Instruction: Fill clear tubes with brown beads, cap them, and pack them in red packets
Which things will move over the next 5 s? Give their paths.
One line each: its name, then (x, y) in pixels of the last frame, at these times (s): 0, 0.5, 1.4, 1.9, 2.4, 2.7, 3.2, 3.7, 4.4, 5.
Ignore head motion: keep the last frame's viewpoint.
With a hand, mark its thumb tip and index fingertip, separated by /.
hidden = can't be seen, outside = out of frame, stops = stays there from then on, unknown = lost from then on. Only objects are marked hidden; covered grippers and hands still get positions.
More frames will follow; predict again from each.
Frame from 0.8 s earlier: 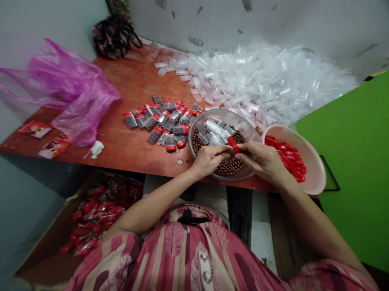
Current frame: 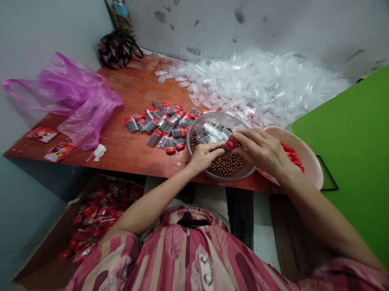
red flip cap: (231, 143) (223, 139) hidden hidden hidden hidden hidden hidden hidden hidden
clear bead tube: hidden hidden (222, 135) (234, 148) (217, 152) (222, 143) (223, 141) (224, 143) (226, 145) (224, 146)
left hand: (225, 151)/(229, 146) (221, 146)/(225, 141) (183, 113)/(180, 104) (208, 138)/(211, 130) (205, 137)/(210, 131) (220, 148)/(224, 140) (222, 146)/(227, 141) (228, 146)/(226, 140) (230, 146)/(230, 142) (223, 152)/(231, 143)
right hand: (235, 150)/(227, 137) (216, 153)/(224, 132) (224, 140)/(225, 134) (237, 145)/(235, 148) (217, 158)/(215, 154) (222, 151)/(224, 145) (273, 141)/(271, 138) (275, 162)/(269, 162) (247, 147)/(245, 139) (239, 142)/(238, 136)

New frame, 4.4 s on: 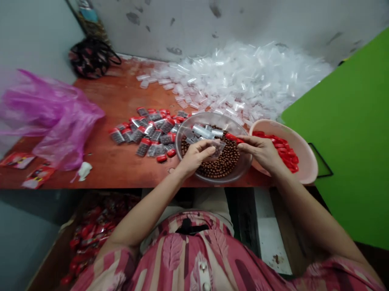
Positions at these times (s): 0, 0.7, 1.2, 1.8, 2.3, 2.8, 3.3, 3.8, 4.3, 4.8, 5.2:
red flip cap: (233, 138) (234, 133) (236, 131) (239, 129) (227, 130) (236, 129) (237, 128) (227, 134) (215, 147) (223, 133) (217, 145)
left hand: (218, 148)/(219, 144) (213, 156)/(220, 144) (212, 154)/(218, 143) (215, 153)/(219, 144) (215, 155)/(221, 146) (215, 153)/(219, 144) (214, 152)/(218, 144) (214, 153)/(219, 144) (212, 154)/(218, 151) (210, 149)/(216, 143) (210, 152)/(216, 149)
right hand: (237, 146)/(235, 138) (227, 143)/(227, 137) (223, 157)/(219, 154) (226, 140)/(226, 140) (219, 142)/(217, 141) (224, 142)/(222, 139) (229, 138)/(228, 139) (223, 146)/(221, 133) (216, 155)/(214, 149) (217, 142)/(218, 137) (214, 153)/(216, 149)

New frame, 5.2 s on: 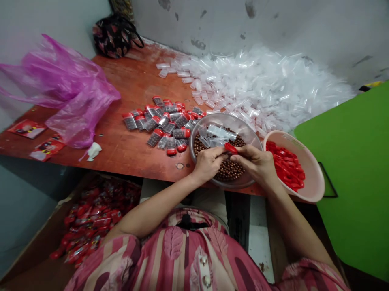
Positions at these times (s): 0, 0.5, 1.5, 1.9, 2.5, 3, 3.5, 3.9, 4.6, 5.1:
clear bead tube: (224, 153) (224, 152) (216, 147) (180, 111) (177, 104) (174, 99) stops
red flip cap: (231, 149) (235, 153) (224, 141) (187, 100) (182, 98) (179, 97) stops
clear bead tube: hidden hidden hidden hidden hidden (234, 133) (232, 144) (228, 152) stops
left hand: (226, 155)/(233, 153) (229, 155)/(234, 151) (228, 149)/(226, 143) (200, 107)/(192, 106) (210, 130)/(209, 122) (212, 135)/(215, 127) (235, 151)/(237, 145) (231, 150)/(228, 147) (222, 151)/(226, 139) (224, 151)/(228, 144)
right hand: (231, 157)/(232, 153) (225, 162)/(218, 134) (217, 155)/(228, 133) (270, 148)/(269, 140) (251, 125)/(248, 124) (237, 137)/(234, 133) (235, 146)/(232, 140) (236, 155)/(231, 150) (229, 163)/(223, 150) (227, 159)/(221, 151)

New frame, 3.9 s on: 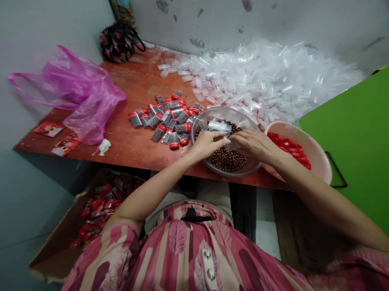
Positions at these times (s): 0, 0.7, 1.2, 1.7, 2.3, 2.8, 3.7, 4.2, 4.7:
clear bead tube: (227, 141) (226, 141) (226, 142) (209, 134) (223, 139) stops
left hand: (229, 139)/(227, 137) (221, 140)/(225, 130) (224, 141)/(228, 134) (213, 130)/(214, 120) (225, 143)/(229, 138) (227, 144)/(227, 135) (224, 144)/(229, 137) (226, 142)/(226, 136) (227, 142)/(225, 136)
right hand: (236, 145)/(231, 140) (228, 152)/(223, 140) (226, 148)/(221, 141) (213, 156)/(210, 156) (226, 147)/(227, 139) (229, 160)/(230, 158) (247, 129)/(244, 125) (288, 147)/(283, 147) (285, 160)/(286, 160)

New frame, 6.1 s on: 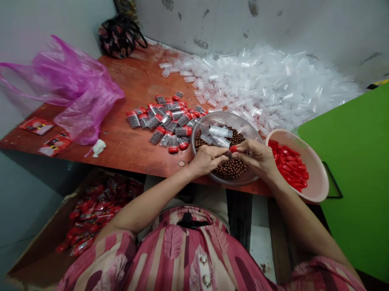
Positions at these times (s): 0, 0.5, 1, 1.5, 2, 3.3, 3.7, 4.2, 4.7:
clear bead tube: (224, 153) (224, 153) (221, 148) (226, 146) (225, 142) (227, 150) (223, 152) (222, 145) (225, 150)
red flip cap: (234, 150) (232, 150) (230, 143) (237, 139) (241, 137) (238, 147) (232, 148) (234, 138) (236, 150)
left hand: (228, 157)/(232, 159) (226, 156)/(231, 156) (225, 151)/(230, 148) (228, 149)/(230, 144) (225, 145)/(228, 140) (228, 153)/(234, 148) (226, 152)/(232, 149) (223, 143)/(226, 137) (228, 153)/(234, 147)
right hand: (233, 155)/(237, 154) (231, 160)/(236, 160) (228, 149)/(227, 147) (247, 144)/(242, 141) (252, 143)/(250, 141) (239, 153)/(233, 142) (235, 158)/(228, 146) (244, 151)/(244, 130) (238, 147)/(231, 142)

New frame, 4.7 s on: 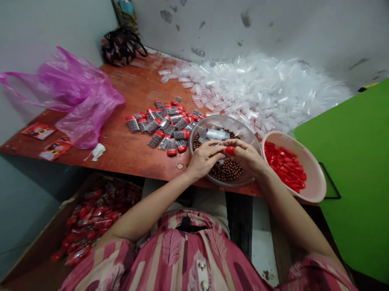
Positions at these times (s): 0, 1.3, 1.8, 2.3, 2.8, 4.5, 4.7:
clear bead tube: (221, 151) (162, 130) stops
red flip cap: (230, 150) (153, 129) stops
red flip cap: hidden hidden hidden hidden hidden (285, 149) (267, 151)
right hand: (234, 149)/(227, 144) (223, 159)/(219, 158) (236, 155)/(232, 155) (220, 162)/(215, 151) (237, 156)/(233, 143) (285, 149)/(281, 149) (269, 150)/(265, 142)

